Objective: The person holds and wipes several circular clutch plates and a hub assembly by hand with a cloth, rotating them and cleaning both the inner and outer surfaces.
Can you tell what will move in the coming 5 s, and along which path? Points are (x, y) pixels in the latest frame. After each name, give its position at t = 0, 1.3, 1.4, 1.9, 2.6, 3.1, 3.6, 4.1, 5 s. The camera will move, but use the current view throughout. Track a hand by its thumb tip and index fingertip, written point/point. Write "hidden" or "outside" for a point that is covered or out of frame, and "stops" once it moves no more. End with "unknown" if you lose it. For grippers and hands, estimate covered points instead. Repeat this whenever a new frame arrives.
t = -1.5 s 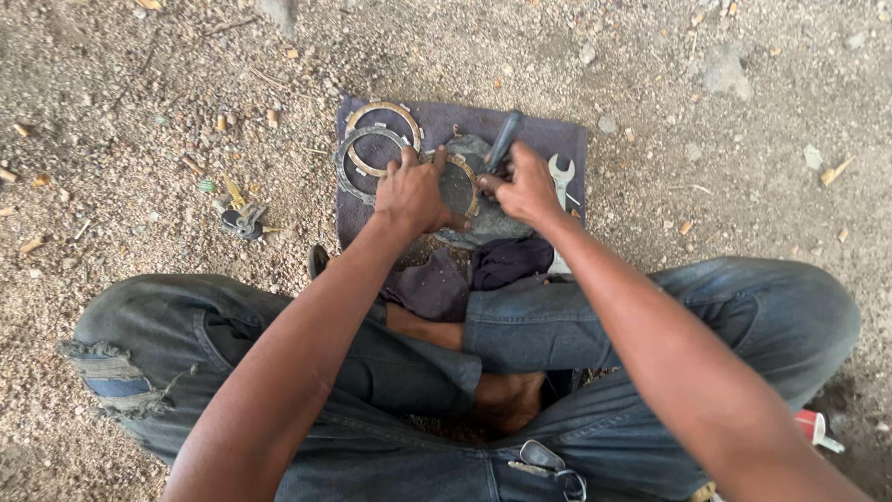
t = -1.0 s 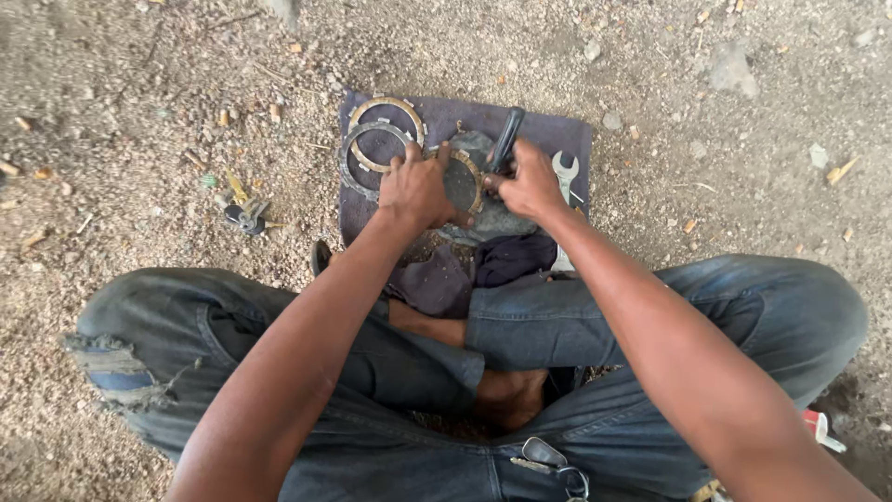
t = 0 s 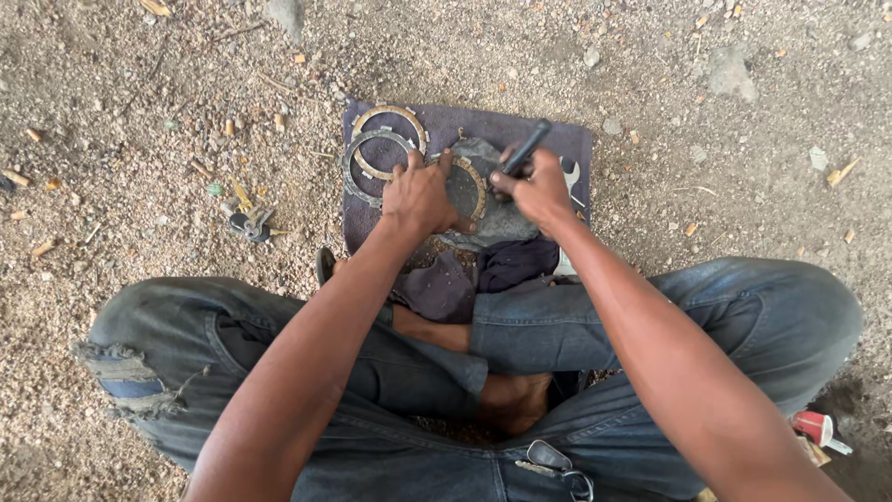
brown toothed clutch plate: (452, 191) (446, 189) (448, 191) (451, 184) (467, 215) (465, 190) (476, 207) (473, 206) (468, 206)
black-handled screwdriver: (520, 153) (516, 165) (516, 165) (523, 157) (514, 131) (527, 127) (520, 133) (520, 141) (502, 192)
left hand: (473, 237)/(444, 148) (465, 238)/(444, 144) (464, 238)/(446, 145) (458, 209)/(447, 131) (460, 146)/(515, 178) (420, 130)/(484, 141) (446, 146)/(483, 173) (441, 155)/(487, 166) (437, 156)/(480, 143)
right hand: (496, 177)/(502, 162) (488, 197)/(496, 178) (489, 194)/(494, 174) (497, 179)/(502, 164) (492, 179)/(497, 156) (493, 144)/(503, 126) (477, 156)/(476, 142) (469, 163)/(472, 155) (449, 190)/(464, 187)

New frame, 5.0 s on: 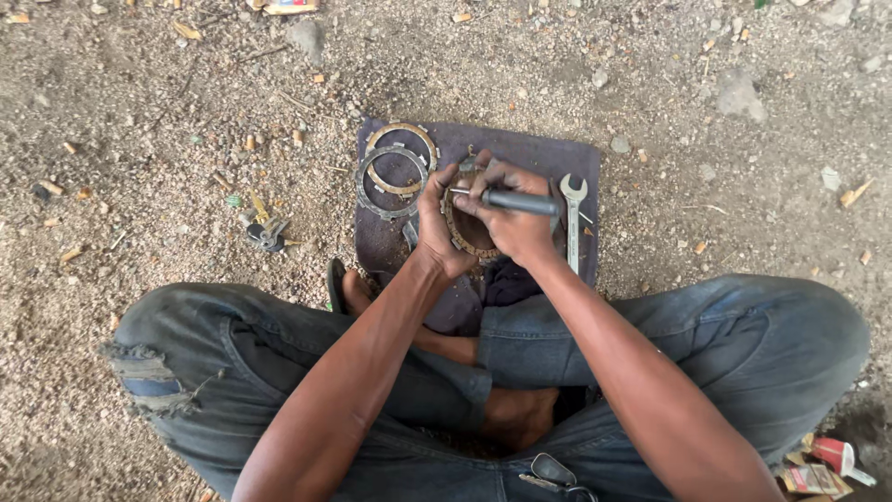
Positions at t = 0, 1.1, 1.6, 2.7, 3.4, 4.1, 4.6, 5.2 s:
brown toothed clutch plate: (478, 215) (479, 218) (481, 216) (482, 217) (474, 216) (428, 177) (455, 191) (475, 201)
left hand: (449, 167)/(490, 155) (455, 169)/(497, 158) (453, 169)/(495, 160) (455, 173)/(496, 168) (448, 166)/(491, 152) (384, 138)/(439, 131) (413, 135)/(479, 140) (439, 151)/(494, 154)
right hand: (460, 199)/(474, 196) (466, 194)/(476, 190) (464, 195)/(473, 192) (461, 203)/(473, 198) (470, 187)/(480, 183) (550, 187)/(569, 182) (553, 167)/(569, 166) (453, 205)/(446, 189)

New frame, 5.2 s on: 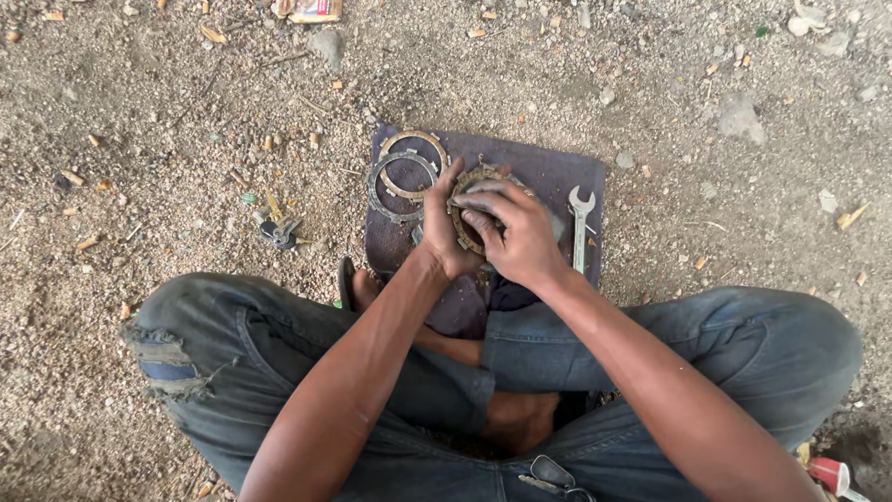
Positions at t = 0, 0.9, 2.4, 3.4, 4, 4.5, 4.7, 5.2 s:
left hand: (454, 163)/(507, 168) (465, 170)/(516, 182) (465, 177)/(510, 182) (464, 169)/(513, 180) (468, 177)/(513, 181) stops
right hand: (466, 214)/(460, 198) (473, 216)/(468, 215) (480, 208)/(474, 204) (462, 231)/(457, 220) (484, 210)/(474, 204) (472, 220)/(469, 207) (478, 209)/(475, 199) (479, 217)/(477, 205)

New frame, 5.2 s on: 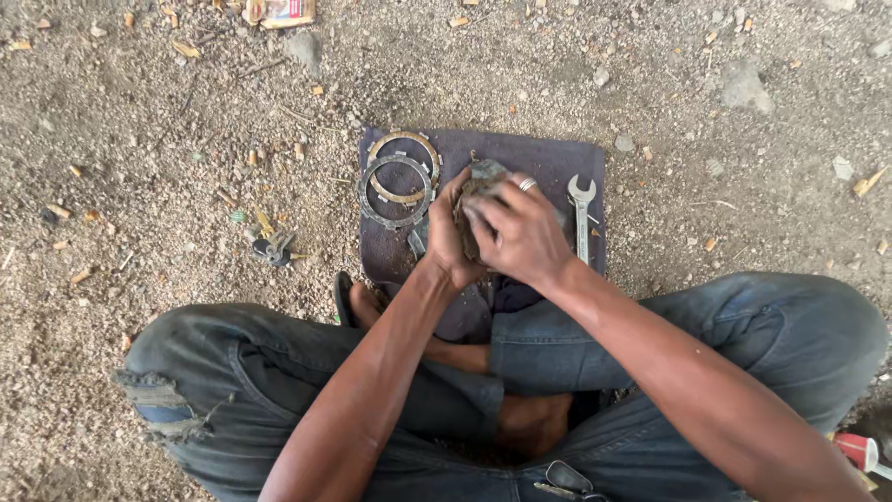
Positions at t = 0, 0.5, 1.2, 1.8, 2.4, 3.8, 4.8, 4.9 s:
brown toothed clutch plate: (485, 223) (490, 222) (493, 223) (490, 210) (488, 207) (485, 205) (486, 219) (483, 207)
small brown sandpaper piece: hidden hidden hidden (498, 197) (483, 236) (478, 253) (481, 224) (477, 250)
left hand: (461, 171)/(501, 176) (462, 174)/(508, 182) (466, 179)/(507, 190) (458, 163)/(510, 168) (453, 156)/(506, 143) (455, 164)/(500, 159) (460, 171)/(504, 171) (454, 160)/(501, 156)
right hand: (475, 215)/(471, 203) (485, 202)/(478, 190) (482, 199)/(481, 190) (479, 195)/(479, 190) (461, 220)/(466, 209) (457, 233)/(474, 235) (463, 200)/(469, 199) (456, 229)/(470, 224)

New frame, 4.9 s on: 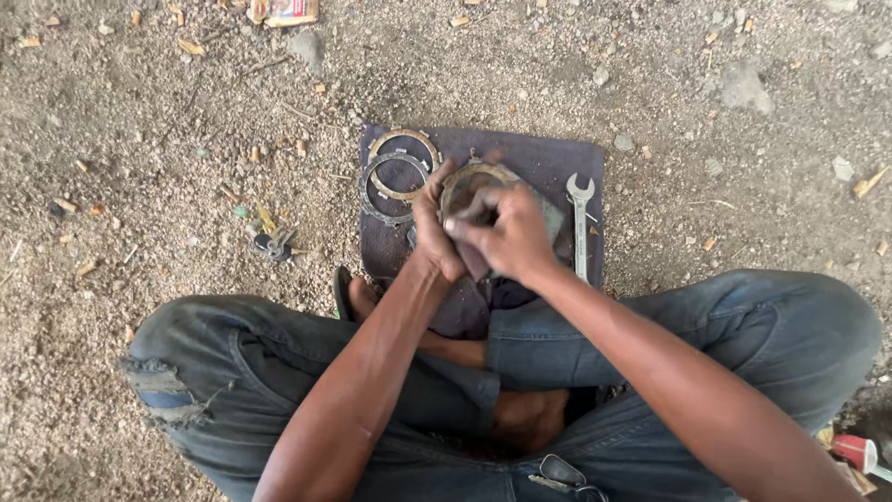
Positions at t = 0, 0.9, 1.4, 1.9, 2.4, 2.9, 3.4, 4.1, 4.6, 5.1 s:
brown toothed clutch plate: (479, 206) (485, 210) (486, 221) (483, 217) (475, 219) (481, 224) (487, 232) (480, 219) stops
left hand: (451, 159)/(498, 155) (446, 164)/(505, 160) (466, 169)/(515, 167) (447, 171)/(499, 171) (427, 165)/(505, 167) (433, 169)/(498, 176) (440, 174)/(494, 181) (427, 155)/(501, 174) (422, 152)/(500, 174) (431, 168)/(496, 191)
right hand: (452, 227)/(465, 222) (463, 208)/(469, 215) (454, 207)/(470, 217) (451, 220)/(460, 225) (447, 224)/(460, 229) (456, 213)/(465, 219) (457, 193)/(471, 200) (458, 208)/(470, 216) stops

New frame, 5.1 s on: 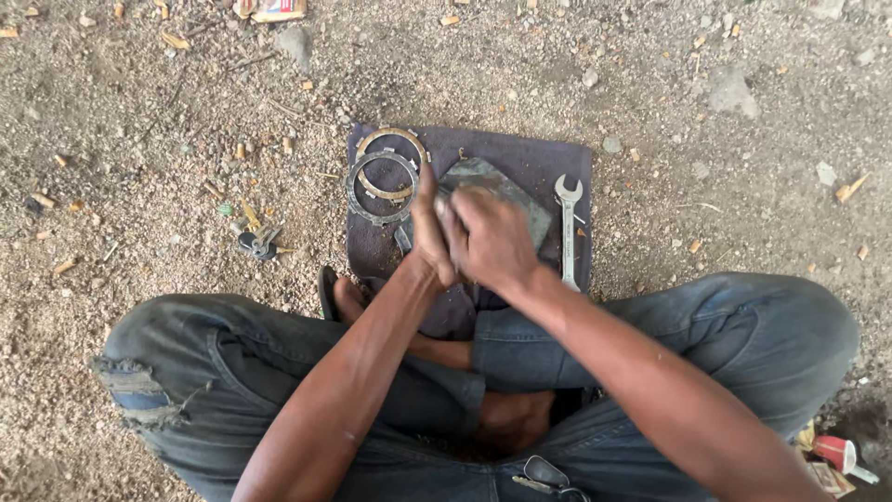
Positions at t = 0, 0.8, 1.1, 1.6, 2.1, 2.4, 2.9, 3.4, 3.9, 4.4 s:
small brown sandpaper piece: hidden hidden (463, 209) (461, 234) (459, 248) (457, 248) stops
left hand: (421, 167)/(486, 191) (415, 170)/(492, 182) (414, 149)/(488, 175) (432, 151)/(501, 174) (420, 169)/(465, 179) (453, 182)/(476, 175) (425, 170)/(464, 171) (439, 176)/(459, 180) (448, 181)/(494, 178) (417, 160)/(495, 178)
right hand: (442, 205)/(458, 216) (449, 194)/(460, 207) (452, 183)/(465, 189) (443, 223)/(457, 219) (448, 219)/(453, 231) (445, 207)/(454, 214) (443, 225)/(450, 228) (441, 233)/(460, 242) (438, 216)/(455, 226) (436, 229)/(453, 237)

